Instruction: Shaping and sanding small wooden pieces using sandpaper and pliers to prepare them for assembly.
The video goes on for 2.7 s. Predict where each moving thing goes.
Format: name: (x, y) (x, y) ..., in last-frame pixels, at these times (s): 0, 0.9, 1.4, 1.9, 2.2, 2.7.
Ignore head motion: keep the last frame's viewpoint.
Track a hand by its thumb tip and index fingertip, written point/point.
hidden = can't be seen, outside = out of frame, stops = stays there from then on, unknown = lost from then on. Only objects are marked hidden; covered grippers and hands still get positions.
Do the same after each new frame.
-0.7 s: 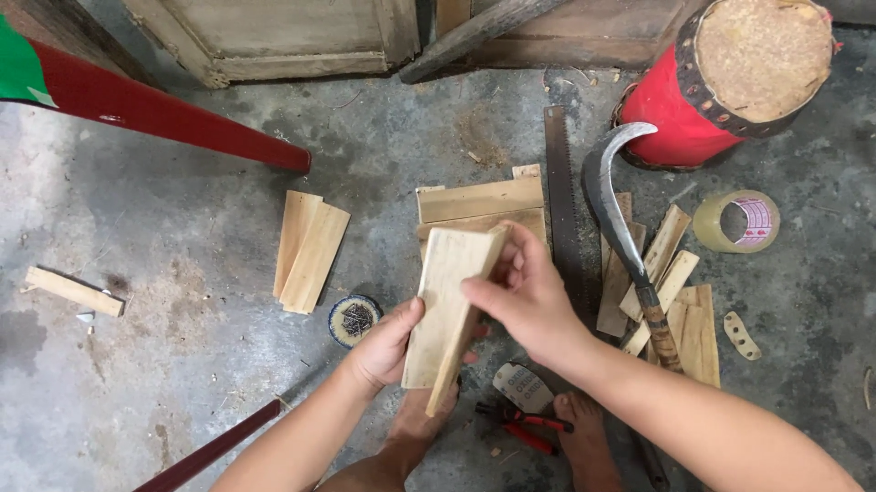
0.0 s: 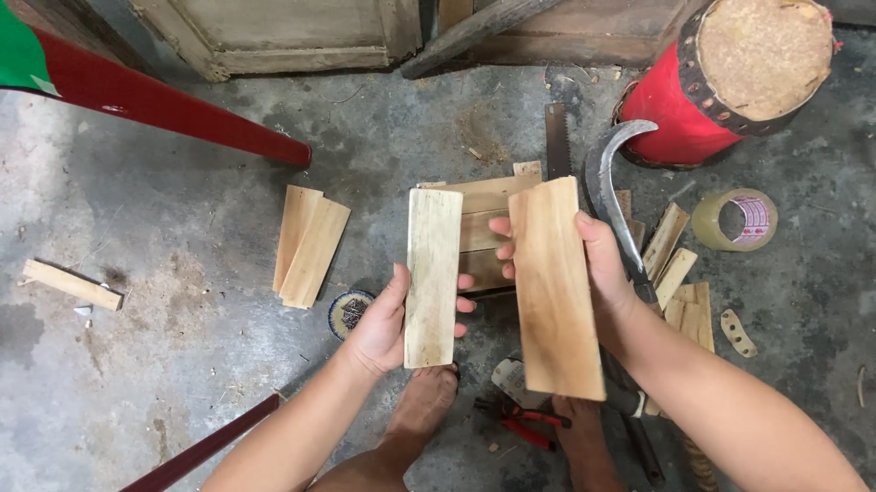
tan wooden slat: (556, 287) (427, 285) (439, 268) (443, 268) (438, 269) (443, 276)
wide streaked wooden slat: (698, 314) (698, 314) (698, 314) (739, 347) (794, 315) (687, 296)
left hand: (401, 260)/(462, 267) (435, 280)/(419, 256) (443, 259)/(433, 243) (446, 261)/(437, 247) (443, 268)/(431, 247) (436, 267)/(435, 256)
right hand: (575, 210)/(512, 209) (681, 256)/(684, 255) (678, 338)/(709, 337) (690, 331)/(704, 343) (755, 308)/(758, 317) (636, 294)/(630, 284)

